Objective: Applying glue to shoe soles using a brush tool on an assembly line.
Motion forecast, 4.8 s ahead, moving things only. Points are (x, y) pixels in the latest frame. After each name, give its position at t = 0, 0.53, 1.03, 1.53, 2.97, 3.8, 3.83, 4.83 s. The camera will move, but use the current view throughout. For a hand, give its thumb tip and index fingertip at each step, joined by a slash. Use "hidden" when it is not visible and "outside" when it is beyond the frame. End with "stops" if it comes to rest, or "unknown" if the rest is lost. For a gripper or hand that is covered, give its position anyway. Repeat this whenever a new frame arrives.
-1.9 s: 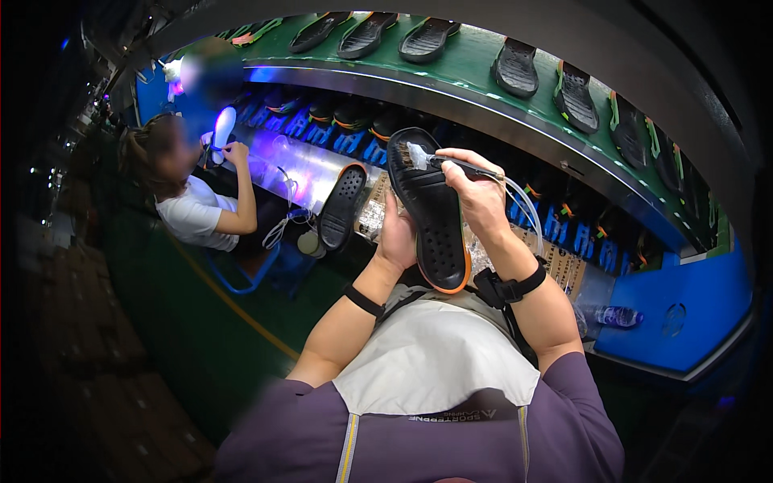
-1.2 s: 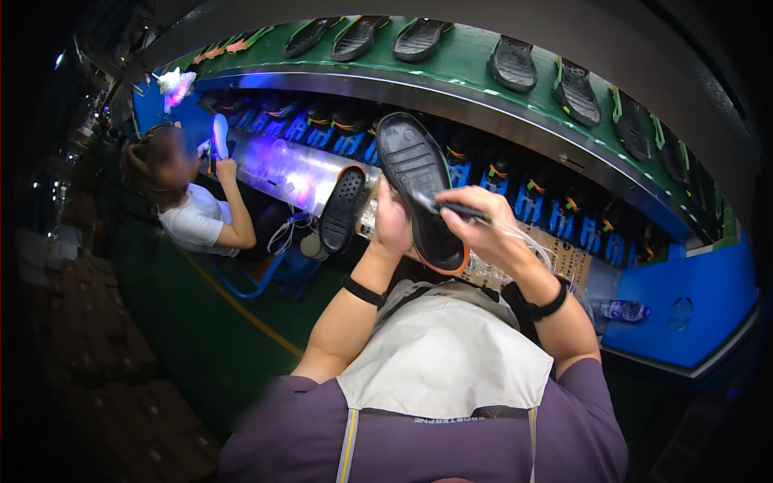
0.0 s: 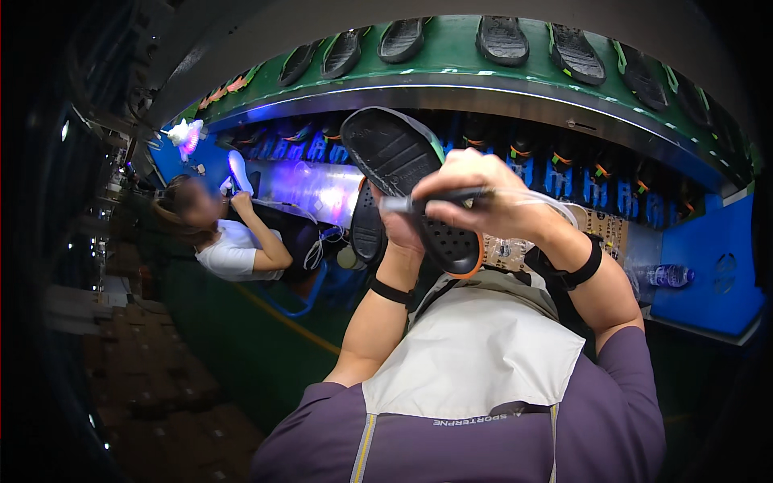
glue brush with feed tube: (437, 199) (426, 235) (423, 248) (442, 215) (488, 196) (439, 166) (438, 162) (390, 168)
black sole with orange-green trim: (411, 187) (360, 167) (330, 161) (414, 120) (410, 250) (428, 208) (429, 206) (404, 193)
left hand: (370, 179)/(414, 154) (321, 169)/(391, 141) (280, 163)/(353, 120) (350, 96)/(411, 90) (370, 236)/(413, 242) (394, 214)/(439, 198) (394, 214)/(439, 198) (374, 202)/(408, 175)
right hand: (433, 215)/(420, 197) (424, 247)/(408, 229) (426, 254)/(401, 240) (442, 226)/(418, 211) (490, 197)/(487, 194) (433, 165)/(430, 162) (430, 162)/(429, 159) (386, 180)/(374, 159)

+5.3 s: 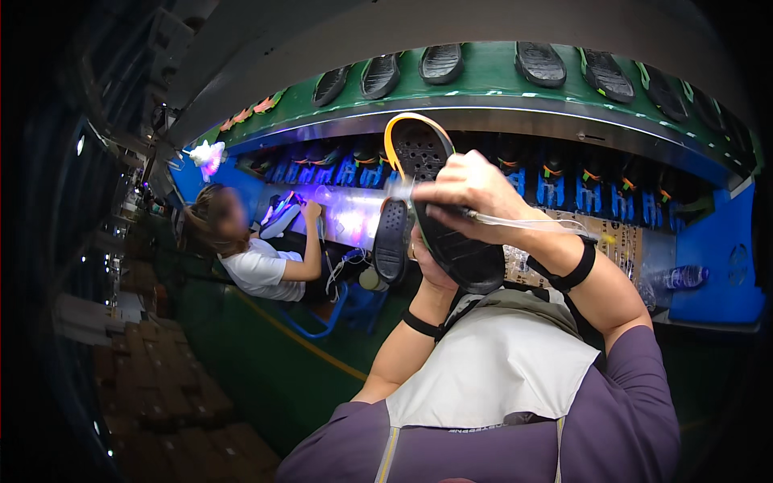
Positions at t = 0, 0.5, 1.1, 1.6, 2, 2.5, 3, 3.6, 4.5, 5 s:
glue brush with feed tube: (440, 203) (450, 198) (443, 237) (471, 232) (455, 272) (476, 251) (487, 243) (469, 254) (472, 182) (476, 180)
black sole with orange-green trim: (442, 211) (432, 196) (391, 173) (381, 156) (380, 164) (445, 157) (474, 179) (467, 180) (455, 201) (442, 208)
left hand: (413, 222)/(447, 193) (399, 216)/(436, 191) (367, 205)/(426, 166) (353, 190)/(409, 151) (341, 186)/(412, 156) (394, 157)/(438, 155) (449, 156)/(470, 165) (425, 167)/(452, 169) (419, 201)/(456, 192) (417, 224)/(446, 202)
right hand: (435, 210)/(422, 194) (443, 217)/(432, 203) (454, 253)/(432, 239) (479, 254)/(453, 237) (463, 279)/(434, 265) (477, 261)/(453, 249) (490, 255)/(468, 243) (466, 267)/(449, 254) (469, 190)/(451, 170) (478, 180)/(471, 176)

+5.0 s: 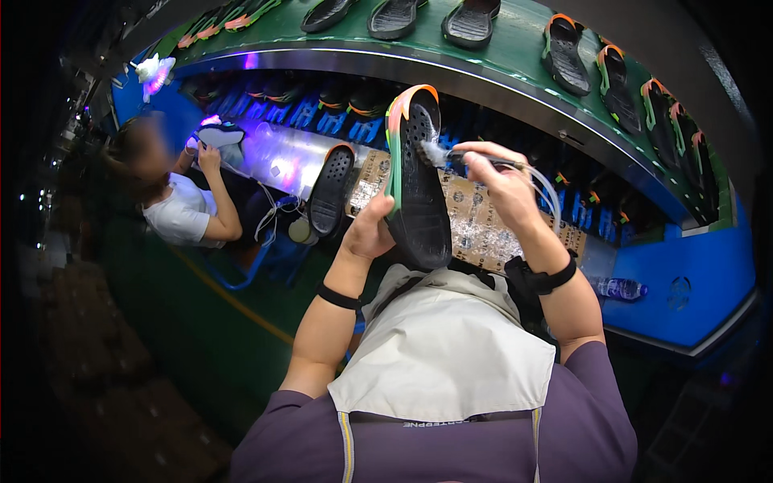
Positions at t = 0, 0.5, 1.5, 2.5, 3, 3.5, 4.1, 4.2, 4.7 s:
glue brush with feed tube: (465, 157) (463, 175) (462, 184) (431, 169) (449, 186) (473, 201) (464, 192) (462, 188) (486, 169)
black sole with orange-green trim: (418, 179) (399, 169) (387, 172) (393, 192) (371, 192) (357, 192) (358, 196) (355, 195) (347, 192)
left hand: (387, 193)/(420, 172) (381, 190)/(402, 157) (362, 187)/(388, 170) (356, 190)/(408, 184) (340, 195)/(379, 180) (331, 205)/(361, 193) (341, 226)/(344, 231) (344, 227)/(340, 236) (276, 33)/(273, 28)
right hand: (469, 158)/(459, 151) (459, 176)/(451, 170) (458, 185)/(450, 177) (427, 179)/(421, 163) (447, 194)/(440, 180) (475, 207)/(470, 197) (461, 196)/(457, 186) (461, 194)/(458, 184) (483, 174)/(484, 165)

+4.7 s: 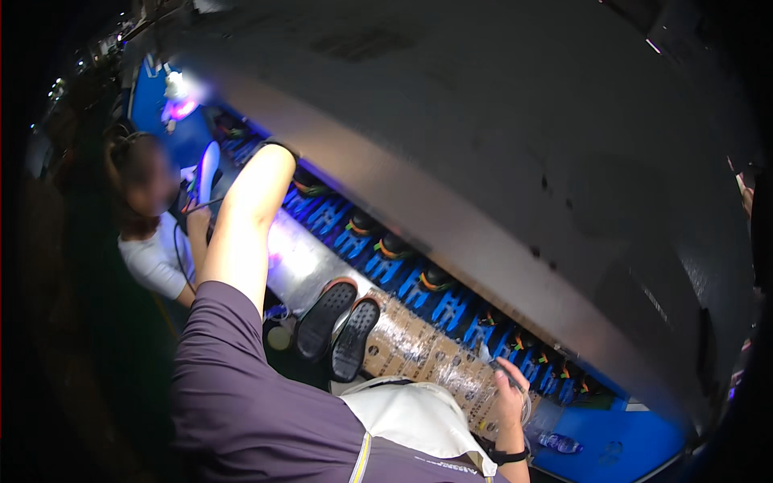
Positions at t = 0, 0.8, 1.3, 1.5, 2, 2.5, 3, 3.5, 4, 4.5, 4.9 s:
glue brush with feed tube: (499, 368) (496, 367) (497, 372) (495, 374) (478, 351) (477, 341) (468, 403) (468, 383) (458, 408) (452, 423) (452, 425)
black sole with orange-green trim: hidden (352, 154) (356, 233) (393, 313) (439, 361) (433, 352) (427, 344) (443, 378) (428, 361) (410, 335) (396, 324)
left hand: (338, 123)/(336, 112) (358, 114)/(341, 105) (357, 236)/(364, 228) (390, 317)/(405, 303) (401, 331)/(446, 326) unknown
right hand: (496, 374)/(497, 362) (491, 373)/(493, 359) (502, 380)/(502, 367) (499, 380)/(497, 367) (477, 357)/(473, 343) (476, 348)/(474, 335) (462, 411)/(457, 397) (478, 388)/(468, 371) (449, 420)/(443, 409) (439, 429)/(435, 421) (445, 435)/(440, 424)

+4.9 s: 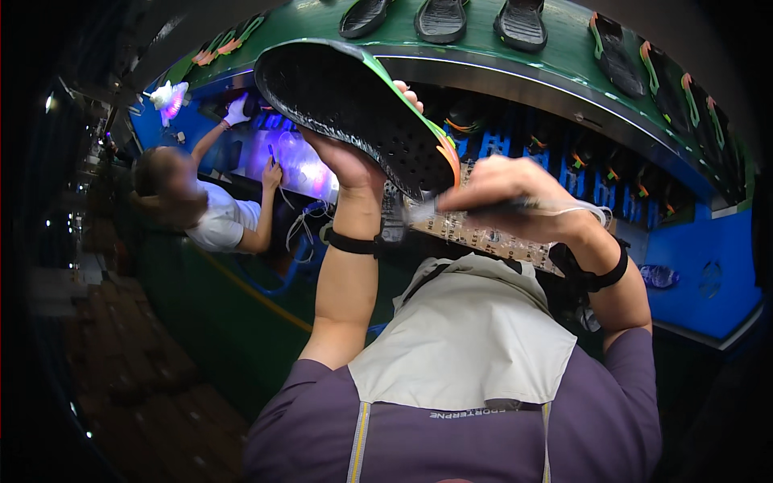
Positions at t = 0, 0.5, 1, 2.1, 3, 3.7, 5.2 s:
glue brush with feed tube: (465, 208) (473, 202) (478, 198) (495, 182) (438, 181) (422, 140) (426, 218)
black sole with orange-green trim: (359, 117) (433, 97) (488, 117) (443, 217) (427, 184) (410, 165) (372, 127)
left hand: (292, 120)/(379, 72) (356, 61)/(433, 51) (509, 67)/(501, 107) (417, 221)/(452, 215) (403, 196)/(430, 183) (382, 176)/(420, 154) (340, 155)/(398, 129)
right hand: (468, 229)/(444, 206) (474, 217)/(448, 198) (475, 210)/(451, 198) (496, 182)/(491, 179) (426, 183)/(424, 172) (411, 153)/(400, 130) (426, 225)/(402, 211)

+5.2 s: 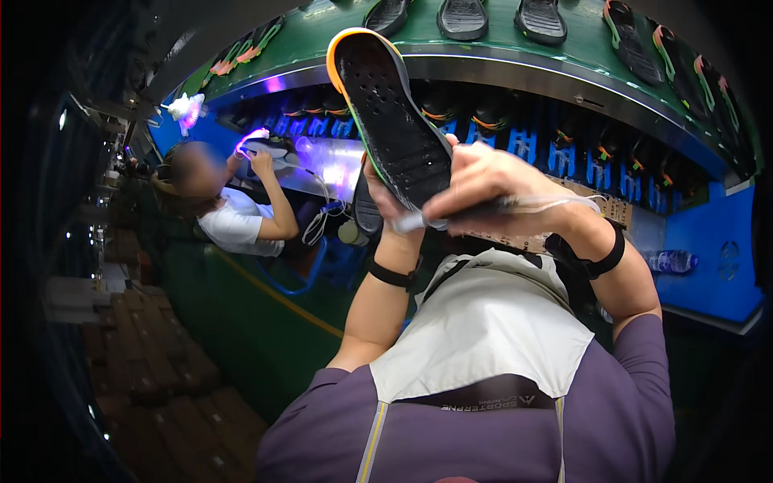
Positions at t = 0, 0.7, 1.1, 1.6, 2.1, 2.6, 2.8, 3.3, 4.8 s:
glue brush with feed tube: (453, 214) (452, 234) (446, 188) (457, 186) (445, 183) (443, 199) (453, 107) (459, 153) (516, 190)
black sole with orange-green trim: (393, 124) (385, 110) (430, 103) (455, 122) (428, 112) (422, 137) (424, 143) (406, 141) (313, 32)
left hand: (361, 154)/(419, 125) (327, 133)/(407, 106) (359, 113)/(417, 106) (406, 111)/(438, 112) (378, 121)/(425, 115) (380, 143)/(424, 130) (381, 149)/(432, 138) (384, 164)/(409, 141) (396, 160)/(419, 169)
right hand: (453, 222)/(428, 208) (453, 240)/(425, 222) (456, 221)/(429, 200) (464, 213)/(439, 196) (452, 200)/(436, 182) (443, 206)/(418, 192) (447, 133)/(433, 110) (460, 153)/(455, 147) (511, 194)/(511, 187)

